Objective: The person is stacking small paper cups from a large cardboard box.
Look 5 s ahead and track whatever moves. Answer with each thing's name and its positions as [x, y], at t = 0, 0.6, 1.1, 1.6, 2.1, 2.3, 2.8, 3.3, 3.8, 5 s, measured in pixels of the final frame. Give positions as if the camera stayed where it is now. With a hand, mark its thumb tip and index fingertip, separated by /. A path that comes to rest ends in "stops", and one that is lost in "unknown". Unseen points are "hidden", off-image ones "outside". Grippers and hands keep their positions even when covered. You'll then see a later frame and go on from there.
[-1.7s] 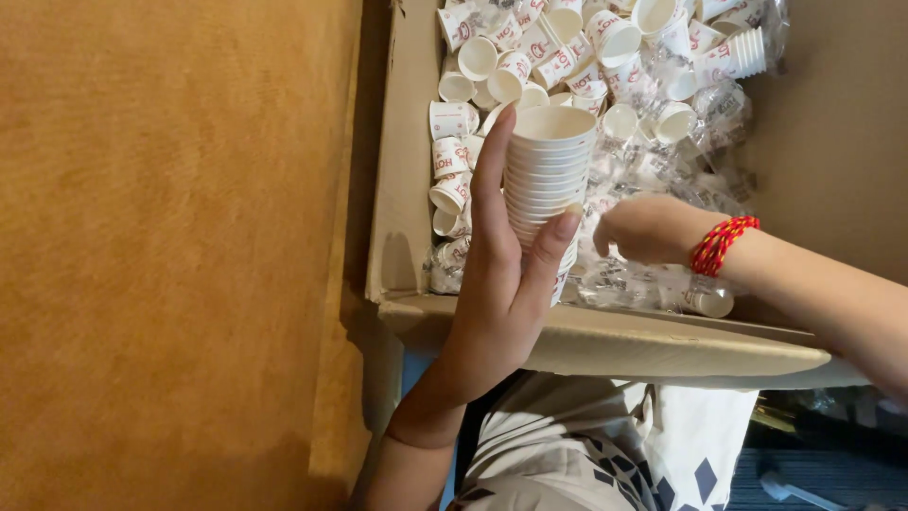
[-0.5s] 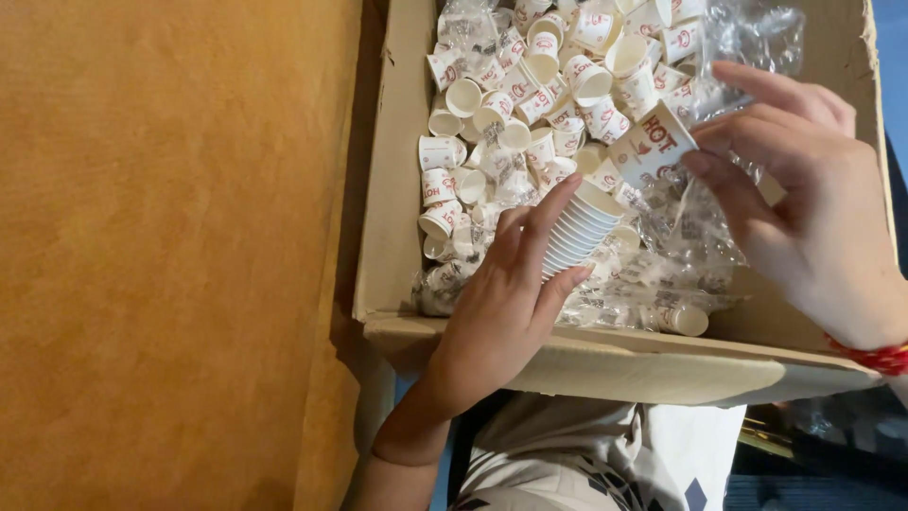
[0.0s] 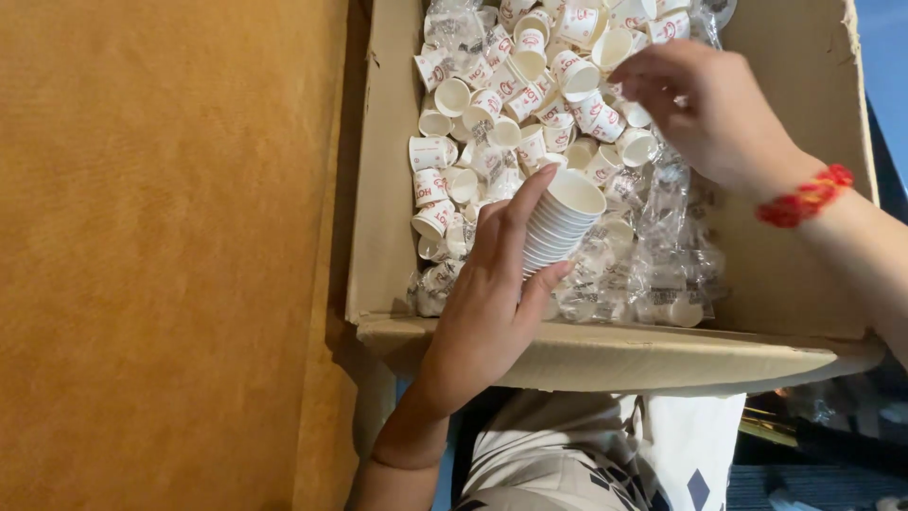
stack of white paper cups: [558, 227] [557, 227] [560, 226] [543, 230] [562, 218] [556, 215] [553, 218] [541, 224] [527, 218] [522, 213]
small paper cup with red print: hidden hidden [598, 95] [578, 174] [583, 188] [571, 179] [568, 183] hidden hidden hidden
small paper cup with red print: hidden hidden hidden hidden hidden hidden hidden [560, 136] [536, 180] hidden
left hand: [566, 263]/[545, 167] [570, 264]/[544, 168] [570, 269]/[548, 170] [562, 269]/[513, 183] [567, 265]/[544, 164] [565, 262]/[533, 162] [566, 262]/[535, 166] [560, 264]/[522, 169] [554, 260]/[502, 165] [570, 265]/[405, 187]
right hand: [626, 96]/[616, 88] [621, 131]/[619, 121] [609, 81]/[579, 75] [600, 142]/[593, 144] [604, 132]/[613, 130] [617, 157]/[630, 155] [609, 135]/[612, 134] [600, 108]/[598, 109] [565, 199]/[534, 135] [756, 320]/[757, 286]

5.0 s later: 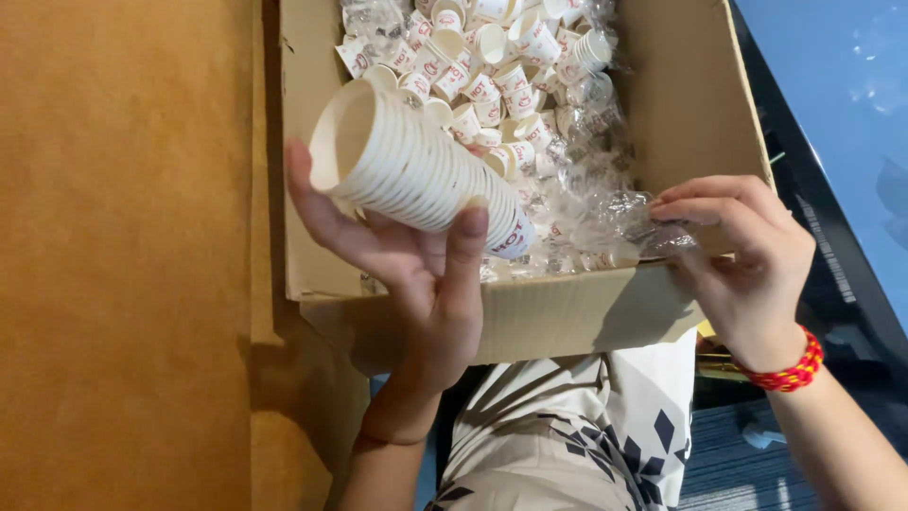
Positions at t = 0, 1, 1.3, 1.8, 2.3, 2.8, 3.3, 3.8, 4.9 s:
stack of white paper cups: [423, 170] [717, 317] [702, 282] [678, 257] [672, 285] [637, 275] [598, 266] [627, 268] [603, 179]
clear plastic sleeve with black print: [636, 224] [639, 233] hidden hidden hidden [616, 197] [649, 278] [607, 184] [684, 95]
left hand: [475, 210]/[308, 166] [712, 349]/[759, 333] [688, 320]/[731, 290] [659, 296]/[681, 233] [660, 318]/[688, 283] [628, 312]/[645, 259] [628, 305]/[550, 236] [619, 292]/[624, 258] [623, 241]/[549, 149]
right hand: [675, 243]/[666, 209] [642, 313]/[695, 251] [644, 305]/[688, 254] [660, 308]/[677, 259] [647, 244]/[605, 211] [655, 260]/[621, 251] [647, 236]/[643, 221] [642, 215]/[645, 199] [612, 272]/[656, 136]

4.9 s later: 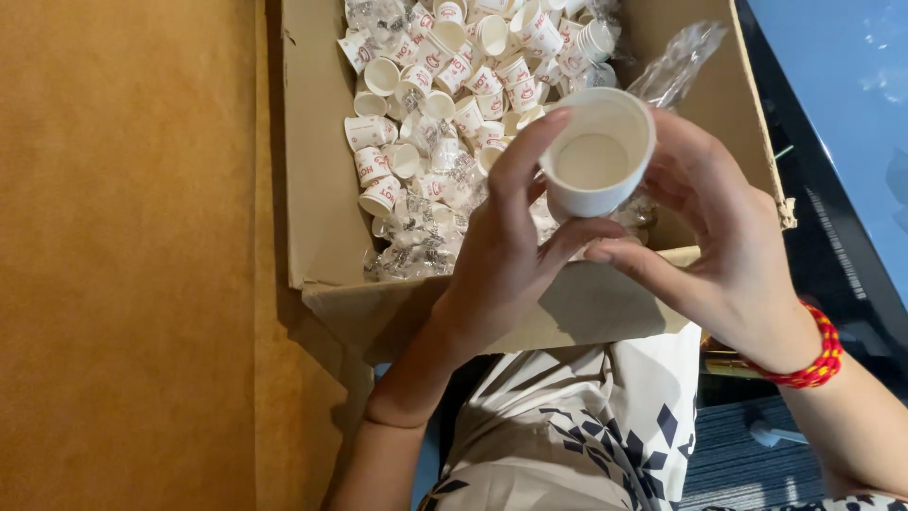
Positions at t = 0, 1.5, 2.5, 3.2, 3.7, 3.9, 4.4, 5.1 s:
stack of white paper cups: [593, 163] [699, 106] [644, 183] [558, 200] [486, 191] [547, 171] [574, 203] [563, 216]
clear plastic sleeve with black print: [670, 78] [592, 131] [595, 144] [558, 200] [486, 191] [547, 173] [593, 198] [566, 218]
left hand: [614, 226]/[539, 132] [561, 213]/[559, 143] [567, 209]/[578, 161] [559, 191]/[551, 147] [612, 229]/[632, 209] [558, 202]/[520, 158] [577, 231]/[561, 142] [559, 254]/[565, 172]
right hand: [603, 256]/[643, 119] [679, 123]/[710, 65] [596, 211]/[675, 119] [590, 224]/[584, 216] [580, 262]/[577, 249] [592, 200]/[604, 196] [605, 225]/[598, 209] [563, 266]/[567, 226]

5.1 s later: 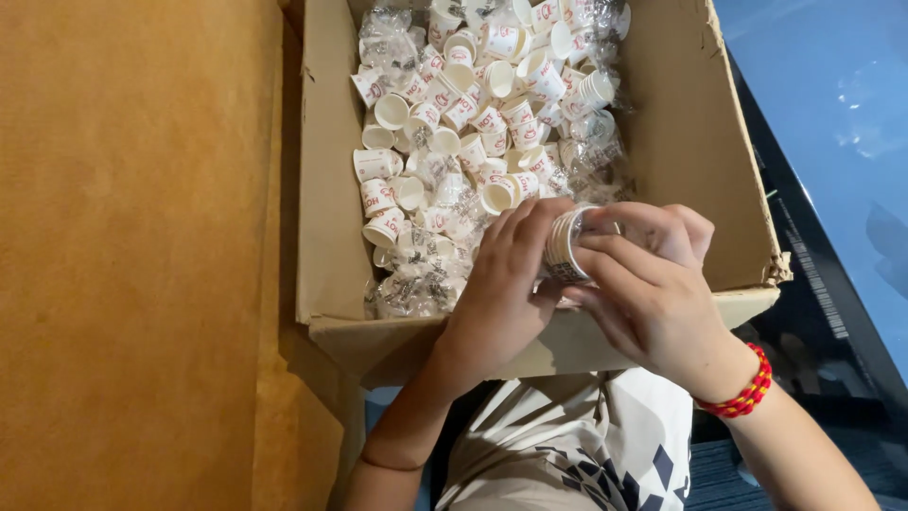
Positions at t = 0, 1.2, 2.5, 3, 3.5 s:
stack of white paper cups: [565, 244] [506, 246] outside outside hidden
clear plastic sleeve with black print: [567, 247] [513, 248] outside outside hidden
left hand: [561, 282]/[571, 204] [516, 255]/[433, 218] [523, 255]/[502, 204] [523, 253]/[500, 205] [515, 260]/[487, 213]
right hand: [566, 295]/[571, 256] [589, 282]/[623, 212] outside unknown

